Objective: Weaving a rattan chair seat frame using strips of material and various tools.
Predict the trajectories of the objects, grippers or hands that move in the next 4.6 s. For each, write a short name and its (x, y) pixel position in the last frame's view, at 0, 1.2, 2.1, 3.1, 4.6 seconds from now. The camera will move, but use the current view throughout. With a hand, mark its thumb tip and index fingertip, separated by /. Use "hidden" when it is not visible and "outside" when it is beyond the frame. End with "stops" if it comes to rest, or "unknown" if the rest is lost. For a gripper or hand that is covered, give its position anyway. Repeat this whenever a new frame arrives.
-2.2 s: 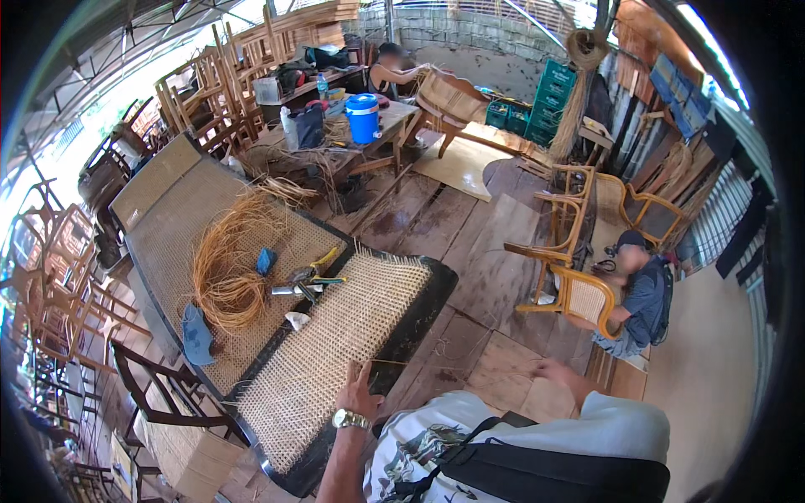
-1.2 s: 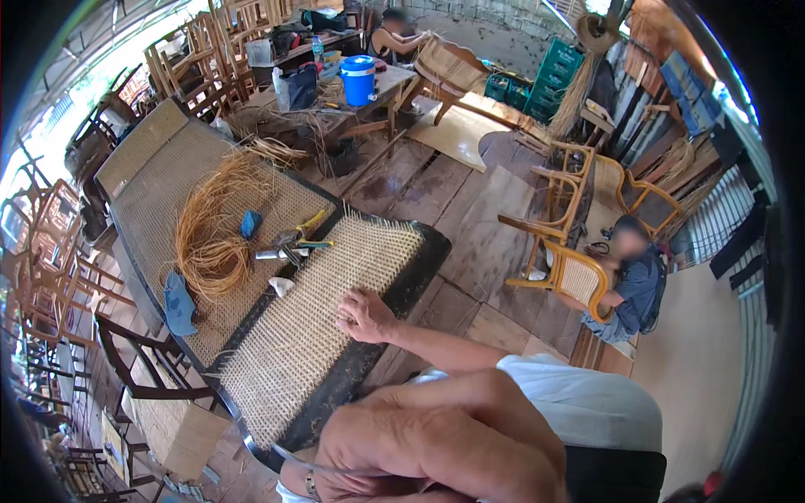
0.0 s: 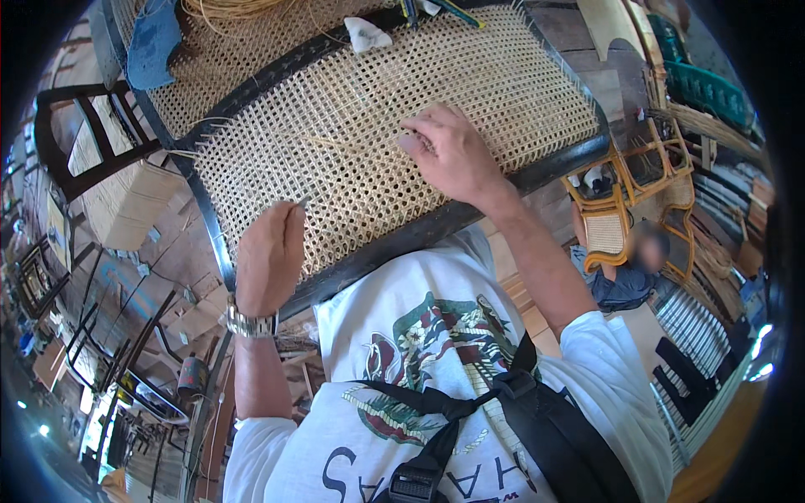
thin rattan strand: (346, 146) (372, 146) (375, 148) (358, 141) (343, 140)
small metal weaving pick: (303, 202) hidden hidden hidden (331, 147)
left hand: (303, 211)/(298, 214) (417, 193)/(415, 186) (354, 145)/(339, 148) (336, 144)/(321, 151) (326, 146)/(313, 150)
right hand: (407, 142)/(409, 125) (371, 128)/(375, 126) (385, 143)/(390, 135) (368, 131)/(383, 127) (357, 133)/(365, 133)

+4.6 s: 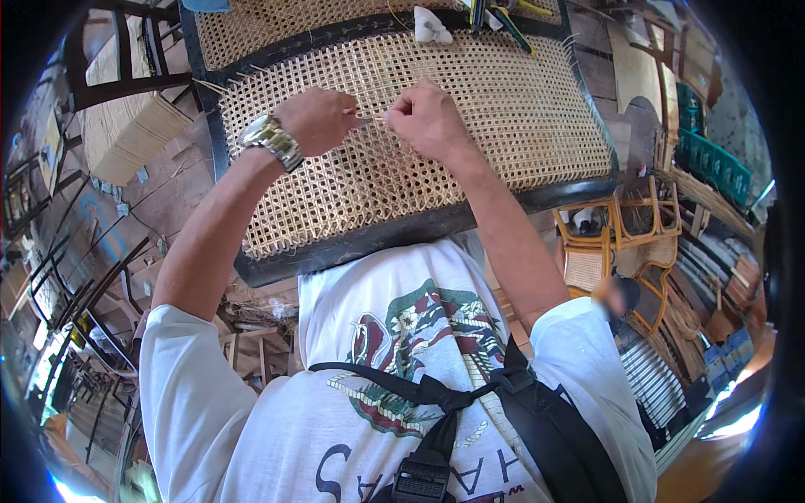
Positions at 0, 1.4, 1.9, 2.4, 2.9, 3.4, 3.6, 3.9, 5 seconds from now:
white wax lump: (430, 26) (430, 26) (430, 26) (430, 26) (430, 26) (430, 26) (430, 26) (422, 25) (351, 98)
thin rattan strand: (380, 118) (402, 120) (426, 132) (343, 101) (421, 134) (413, 135) (365, 113) (344, 122) (338, 49)
small metal weaving pick: (362, 122) (361, 93) (358, 98) (266, 26) (376, 96) (375, 91) hidden hidden hidden
left hand: (359, 119)/(343, 120) (353, 104)/(341, 99) (367, 114)/(337, 113) (261, 54)/(258, 41) (362, 107)/(349, 107) (378, 112)/(349, 113) (316, 88)/(291, 88) (271, 68)/(244, 65) (325, 119)/(297, 114)
right hand: (393, 116)/(399, 117) (406, 114)/(413, 104) (442, 106)/(446, 108) (414, 135)/(422, 120) (413, 136)/(420, 134) (413, 139)/(419, 138) (412, 142)/(417, 139) (415, 50)/(433, 24) (345, 85)/(355, 85)

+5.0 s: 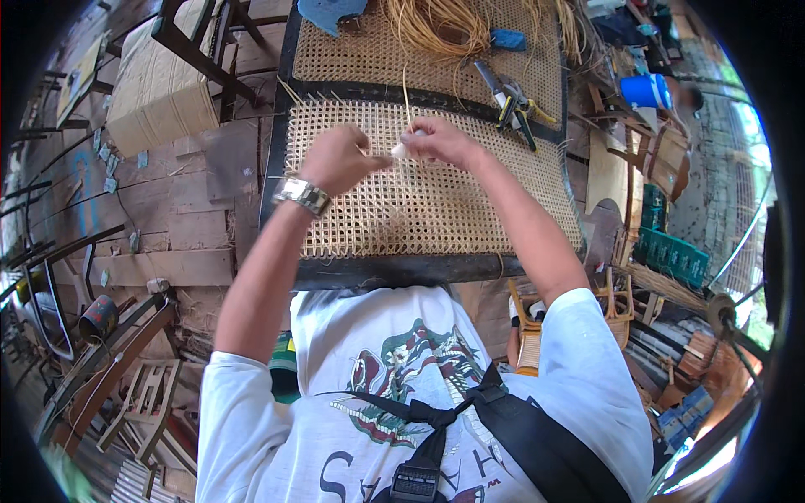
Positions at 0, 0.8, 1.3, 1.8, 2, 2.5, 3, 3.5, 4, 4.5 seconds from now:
white wax lump: (401, 150) (419, 167) (438, 154) (454, 145) (441, 155) (441, 141) (440, 128) (439, 117) (509, 147) (479, 103)
thin rattan strand: (407, 107) (412, 127) hidden hidden hidden hidden hidden hidden hidden hidden
small metal weaving pick: hidden (393, 69) (276, 161) hidden hidden hidden hidden hidden hidden hidden
left hand: (385, 157)/(357, 147) (414, 92)/(408, 89) (297, 157)/(276, 162) (247, 176)/(234, 200) (247, 180)/(235, 201) (246, 182)/(240, 203) (254, 180)/(250, 199) (248, 181)/(238, 201) (236, 185)/(226, 205) (240, 180)/(228, 188)
right hand: (400, 138)/(404, 141) (415, 176)/(401, 158) outside (451, 157)/(446, 153) (443, 165)/(438, 154) (344, 194)/(328, 189) (312, 125)/(310, 121) (435, 125)/(432, 120) (499, 149)/(501, 145) (385, 153)/(392, 144)

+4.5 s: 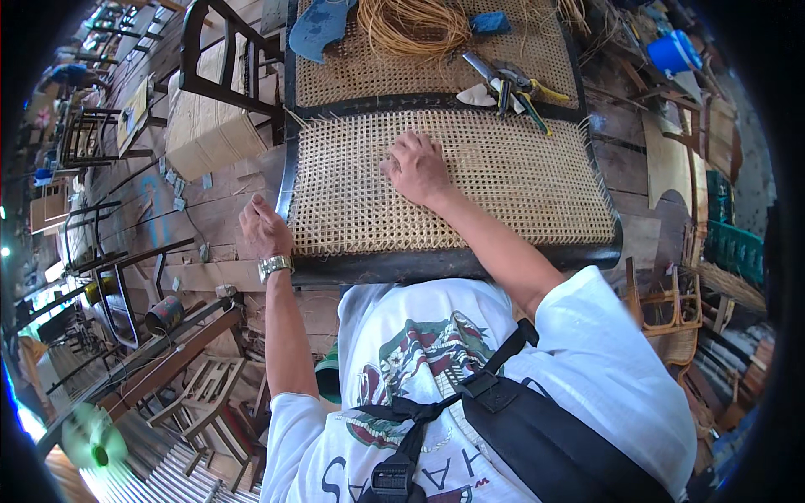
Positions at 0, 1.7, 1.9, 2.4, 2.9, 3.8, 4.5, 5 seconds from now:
thin rattan strand: hidden (422, 172) (428, 175) (388, 145) (411, 170) (415, 168) (387, 120) (403, 163)
left hand: (262, 195)/(259, 202) (396, 160)/(385, 166) (406, 162)/(395, 166) (388, 139)/(365, 139) (390, 154)/(381, 159) (400, 165)/(383, 171) (378, 116)/(356, 111) (386, 151)/(377, 153)
right hand: (390, 159)/(397, 150) (439, 170)/(441, 171) (437, 174)/(437, 176) (395, 147)/(392, 150) (425, 166)/(431, 172) (412, 171)/(416, 170) (395, 126)/(391, 132) (417, 161)/(423, 165)

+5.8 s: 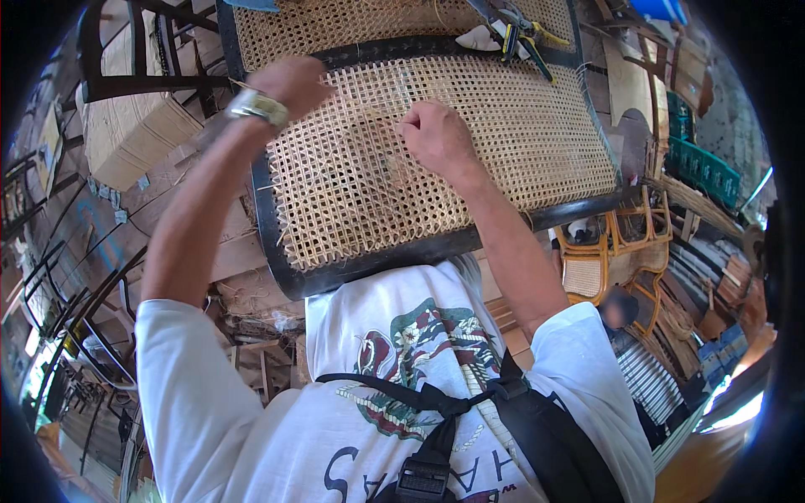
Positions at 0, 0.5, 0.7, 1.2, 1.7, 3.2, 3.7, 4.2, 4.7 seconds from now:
thin rattan strand: (392, 123) (383, 112) (393, 119) (396, 115) (365, 75) (386, 122) (397, 126) (359, 105) (370, 55)
small metal weaving pick: hidden hidden hidden hidden hidden (347, 74) (361, 92) hidden hidden
left hand: (345, 86)/(313, 89) (370, 112)/(349, 111) (373, 108)/(357, 110) (386, 115)/(362, 127) (351, 73)/(315, 68) (338, 85)/(324, 79) (366, 110)/(345, 100) (298, 74)/(274, 68) (288, 87)/(272, 90)
right hand: (411, 126)/(413, 127) (393, 114)/(402, 120) (408, 116)/(411, 121) (393, 119)/(401, 121) (373, 103)/(373, 85) (408, 145)/(428, 127) (425, 138)/(427, 136) (406, 134)/(411, 124) (380, 72)/(376, 78)

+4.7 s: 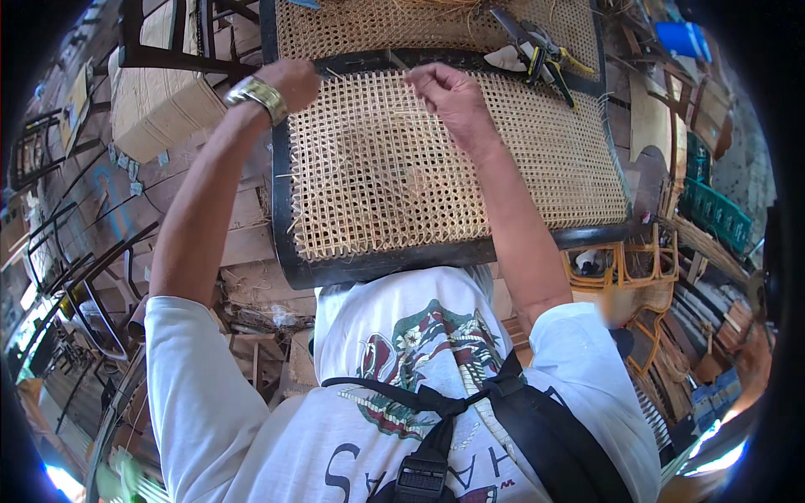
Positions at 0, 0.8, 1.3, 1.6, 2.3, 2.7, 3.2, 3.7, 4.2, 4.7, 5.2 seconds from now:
thin rattan strand: (399, 62) (399, 114) (401, 110) (396, 116) (397, 90) (397, 109) (391, 109) (366, 60) (386, 105) (385, 106) (367, 73)
small metal weaving pick: hidden hidden (370, 115) (363, 105) (347, 85) hidden hidden hidden hidden hidden (349, 70)
left hand: (316, 83)/(300, 84) (377, 109)/(372, 110) (391, 80)/(371, 121) (399, 113)/(367, 123) (349, 85)/(329, 90) (374, 103)/(361, 100) (385, 101)/(359, 117) (351, 50)/(323, 54) (366, 93)/(356, 94) (364, 88)/(336, 99) (342, 70)/(324, 74)
right hand: (407, 79)/(402, 84) (409, 113)/(412, 117) (401, 108)/(411, 113) (408, 116)/(413, 114) (402, 92)/(399, 98) (414, 104)/(415, 109) (389, 112)/(398, 114) (372, 73)/(381, 81) (401, 100)/(403, 105) (385, 107)/(393, 111) (372, 83)/(374, 85)

